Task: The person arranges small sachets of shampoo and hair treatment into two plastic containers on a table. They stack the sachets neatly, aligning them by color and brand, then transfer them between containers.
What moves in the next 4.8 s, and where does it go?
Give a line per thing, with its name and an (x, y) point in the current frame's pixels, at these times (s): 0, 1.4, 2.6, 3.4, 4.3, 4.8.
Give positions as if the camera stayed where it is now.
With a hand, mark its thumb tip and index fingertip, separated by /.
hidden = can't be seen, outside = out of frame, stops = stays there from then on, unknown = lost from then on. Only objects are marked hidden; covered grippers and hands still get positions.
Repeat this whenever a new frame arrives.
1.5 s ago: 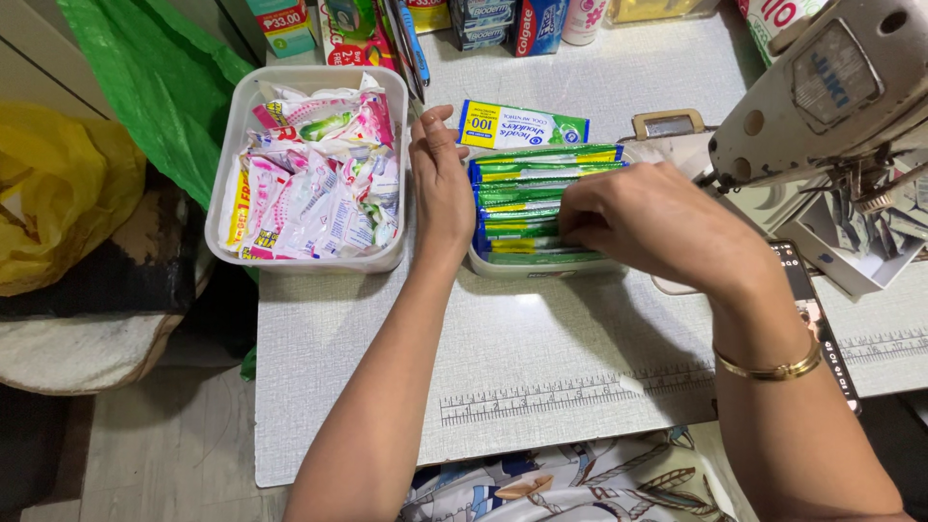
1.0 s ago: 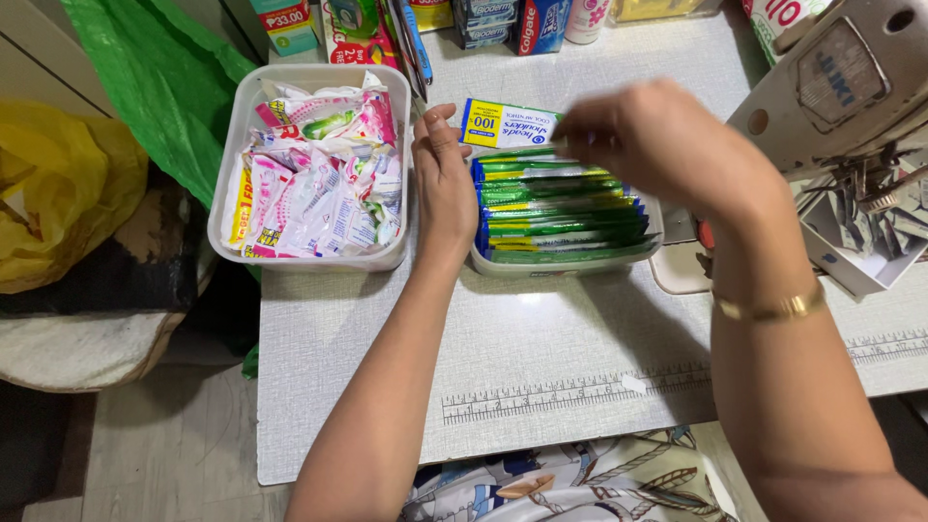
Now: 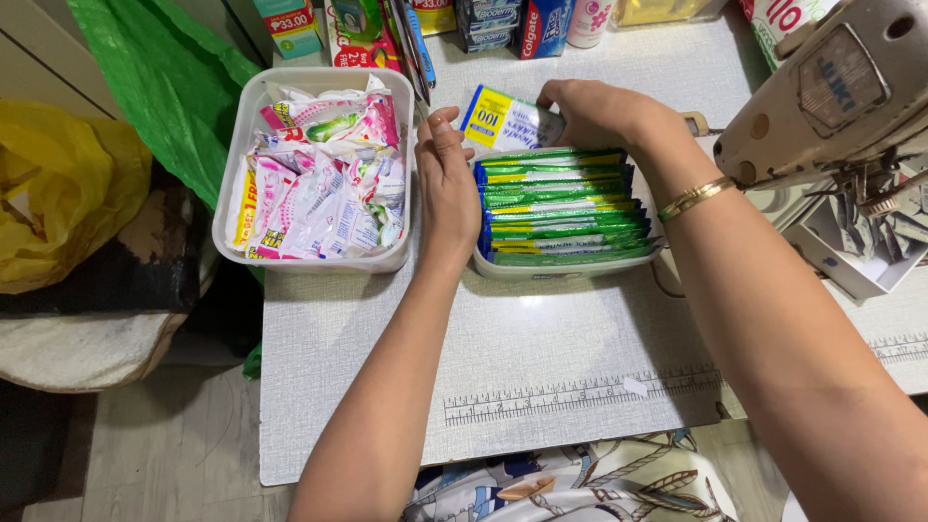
green and white shampoo sachet: (519, 125) (537, 216) (546, 240) hidden hidden hidden
plastic container of green sachets: (563, 212) (563, 212) (563, 212) (571, 170) (574, 100) (568, 98)
clear rectangular plastic container: (667, 12) (667, 12) (667, 12) (667, 12) outside outside
left hand: (437, 123)/(456, 112) (435, 127)/(456, 118) (439, 129)/(458, 117) (434, 127)/(450, 115) (542, 168)/(530, 109) (538, 163)/(530, 113)
right hand: (544, 161)/(545, 107) (576, 219)/(580, 200) (582, 244)/(565, 231) (536, 243)/(506, 163) outside outside

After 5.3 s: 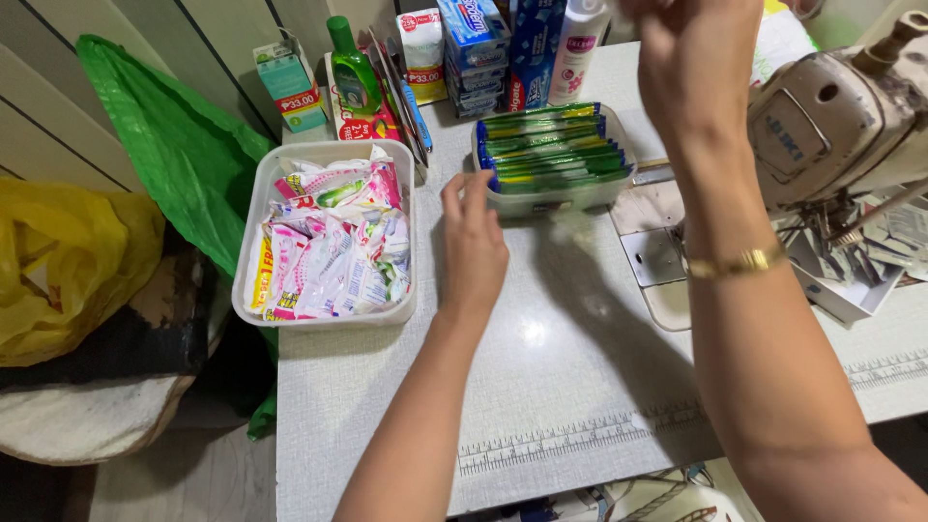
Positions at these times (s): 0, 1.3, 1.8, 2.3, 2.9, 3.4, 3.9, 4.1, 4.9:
plastic container of green sachets: (554, 160) (553, 159) (565, 142) (559, 146) (481, 155) (491, 154) stops
clear rectangular plastic container: hidden (568, 333) (565, 336) (565, 336) (580, 364) (549, 334) (544, 323) stops
gold keratin sachet: hidden (517, 250) (517, 247) (518, 248) (536, 278) (514, 251) (505, 215) (503, 163) (505, 212)
bunch of gold sachets: hidden (550, 339) (550, 339) (550, 339) (560, 370) (531, 339) stops
left hand: (496, 213)/(488, 174) (516, 240)/(511, 228) (514, 238)/(510, 221) (516, 238)/(511, 223) (536, 275)/(529, 253) (507, 230)/(502, 203) (481, 186)/(471, 186) (462, 182)/(472, 161) (471, 206)/(512, 173)
right hand: (665, 4)/(658, 9) (566, 201)/(533, 162) (587, 180)/(546, 139) (590, 192)/(600, 172) (459, 197)/(450, 171) (543, 224)/(532, 210) (511, 192)/(513, 177) (525, 116)/(530, 139) (533, 83)/(513, 84)

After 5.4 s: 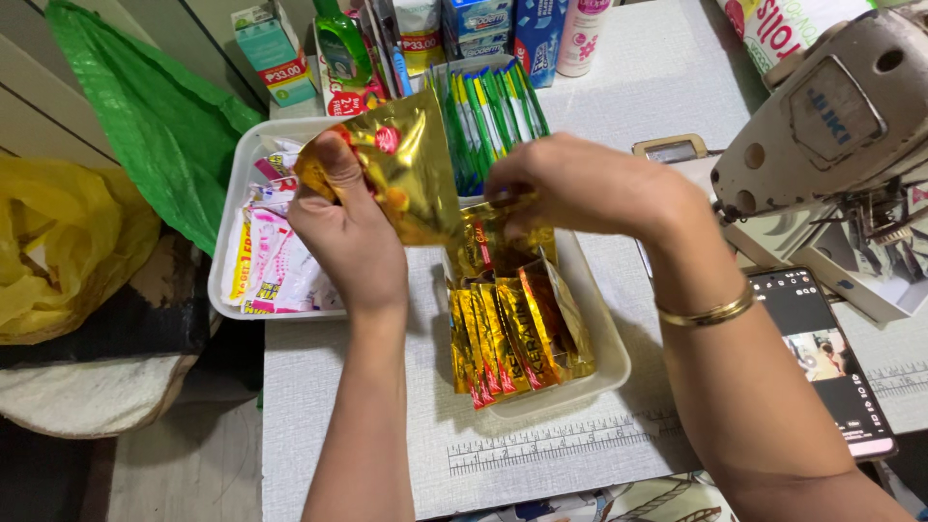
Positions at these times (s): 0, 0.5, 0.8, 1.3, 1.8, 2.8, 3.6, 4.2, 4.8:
clear rectangular plastic container: (539, 322) (539, 322) (539, 322) (539, 322) (539, 322) (529, 354) (523, 342) (529, 291) (501, 292)
gold keratin sachet: (389, 168) (451, 127) (507, 157) (583, 141) (595, 166) stops
gold keratin sachet: (500, 242) (499, 197) (515, 171) (581, 153) (595, 185) stops
bunch of gold sachets: (518, 331) (518, 331) (518, 331) (518, 331) (518, 331) (518, 378) (510, 360) (500, 296) (475, 284)
left hand: (329, 141)/(377, 172) (419, 146)/(438, 176) (429, 158)/(470, 119) (388, 144)/(399, 117) (395, 148)/(397, 123) (385, 152)/(391, 125) (376, 153)/(383, 128) (457, 277)/(460, 200) (457, 200)/(419, 106)
right hand: (512, 229)/(495, 199) (523, 172)/(515, 135) (536, 133)/(531, 108) (597, 121)/(624, 88) (564, 305)/(481, 270) (525, 378)/(492, 340) (508, 342)/(445, 287) (557, 325)/(464, 214) (508, 313)/(441, 208)

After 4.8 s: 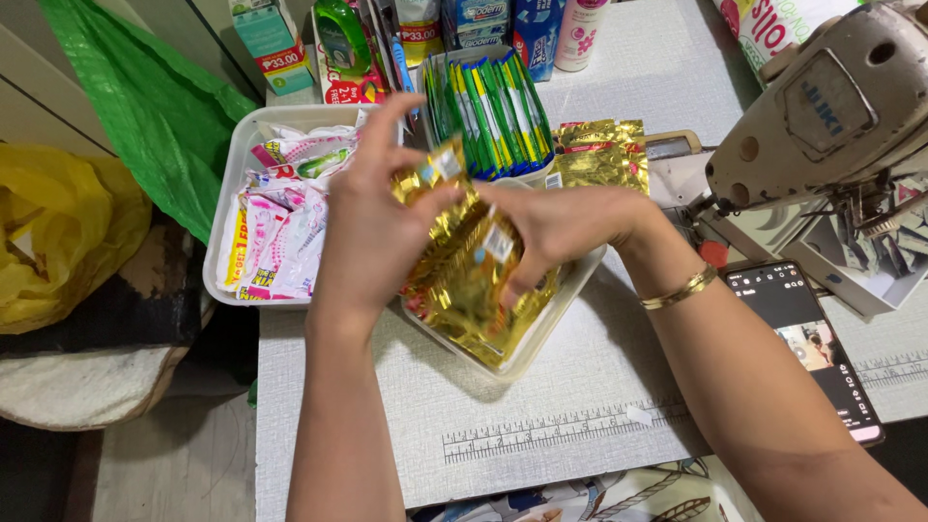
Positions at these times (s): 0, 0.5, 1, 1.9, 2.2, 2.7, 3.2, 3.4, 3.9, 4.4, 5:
clear rectangular plastic container: (500, 283) (505, 288) (505, 288) (505, 288) (505, 288) (503, 284) (520, 266) stops
bunch of gold sachets: (476, 273) (473, 277) (468, 275) (549, 93) (637, 56) (614, 106) (647, 110) (678, 113) stops
gold keratin sachet: hidden hidden hidden hidden hidden hidden (595, 79) (444, 138) (468, 141) (403, 205) (476, 166)
left hand: (458, 191)/(421, 97) (445, 174)/(437, 158) (427, 166)/(421, 156) (239, 135)/(347, 73) (455, 151)/(457, 144) (451, 230)/(488, 196) (520, 170)/(489, 121) (473, 171)/(418, 84) (475, 168)/(444, 80) (293, 119)/(381, 150) (454, 153)/(444, 160)
right hand: (506, 305)/(442, 201) (509, 322)/(482, 250) (495, 315)/(455, 236) (585, 123)/(557, 76) (624, 78)/(623, 75) (630, 103)/(677, 63) (637, 72)/(655, 35) (496, 204)/(470, 153) (487, 164)/(461, 80) (442, 218)/(415, 212) (492, 157)/(515, 175)

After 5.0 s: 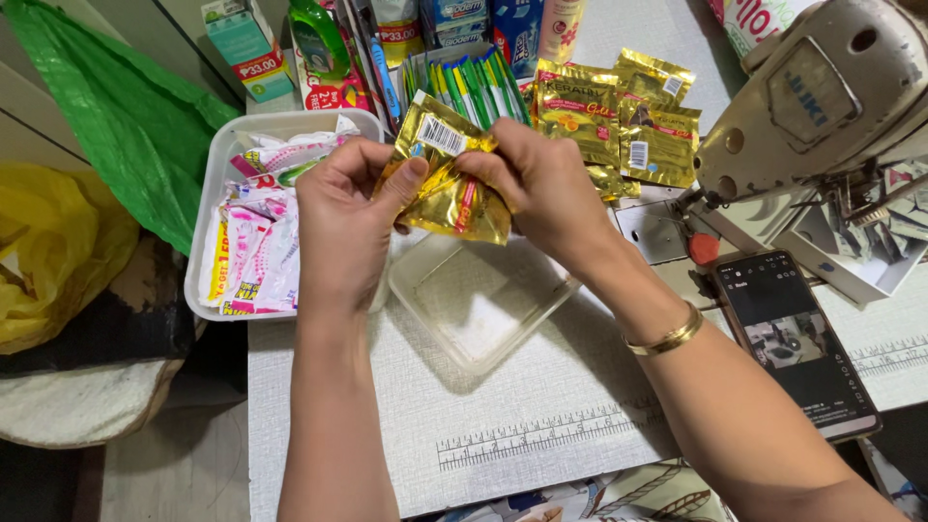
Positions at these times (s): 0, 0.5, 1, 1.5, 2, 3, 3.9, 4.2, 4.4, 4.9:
clear rectangular plastic container: (490, 281) (490, 281) (490, 281) (487, 265) (483, 255) (487, 261) (487, 261) (479, 265) stops
gold keratin sachet: (450, 171) (457, 242) (440, 247) (454, 221) (460, 224) (467, 286) (467, 286) (460, 290) (458, 290) (436, 230)
gold keratin sachet: (577, 113) (577, 113) (574, 109) (585, 110) (582, 78) (495, 186) (462, 271) (459, 278) (456, 278) (436, 220)
left hand: (424, 159)/(415, 166) (449, 224)/(433, 211) (427, 244)/(412, 218) (418, 208)/(445, 172) (424, 193)/(423, 146) (461, 160)/(453, 181) (407, 169)/(390, 159) (412, 170)/(397, 160) (415, 166)/(401, 157) (441, 233)/(418, 178)
right hand: (466, 160)/(492, 177) (583, 68)/(587, 66) (561, 140)/(616, 61) (575, 97)/(634, 42) (576, 103)/(585, 69) (516, 134)/(522, 188) (470, 287)/(491, 225) (466, 286)/(465, 220) (463, 286)/(459, 217) (444, 230)/(458, 181)

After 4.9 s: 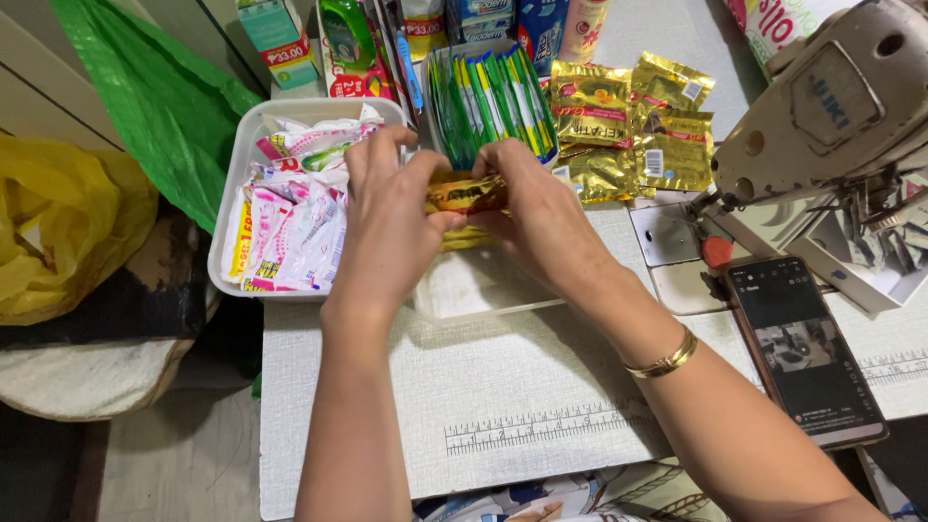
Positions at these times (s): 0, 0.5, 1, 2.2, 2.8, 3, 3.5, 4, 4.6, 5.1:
gold keratin sachet: (592, 106) (592, 106) (582, 99) (637, 96) (595, 112) (590, 114) (554, 140) (490, 181) (466, 213) (461, 222)
left hand: (466, 221)/(446, 166) (452, 215)/(434, 169) (447, 212)/(432, 174) (445, 213)/(433, 172) (446, 213)/(434, 172) (445, 214)/(436, 172) (436, 202)/(438, 170) (442, 201)/(431, 177) (480, 212)/(446, 164) (441, 185)/(434, 188)
right hand: (469, 219)/(486, 171) (585, 112)/(607, 79) (603, 129)/(605, 115) (690, 105)/(664, 96) (594, 107)/(592, 111) (584, 95)/(583, 124) (544, 137)/(536, 125) (516, 194)/(502, 182) (492, 205)/(491, 181) (501, 216)/(498, 169)

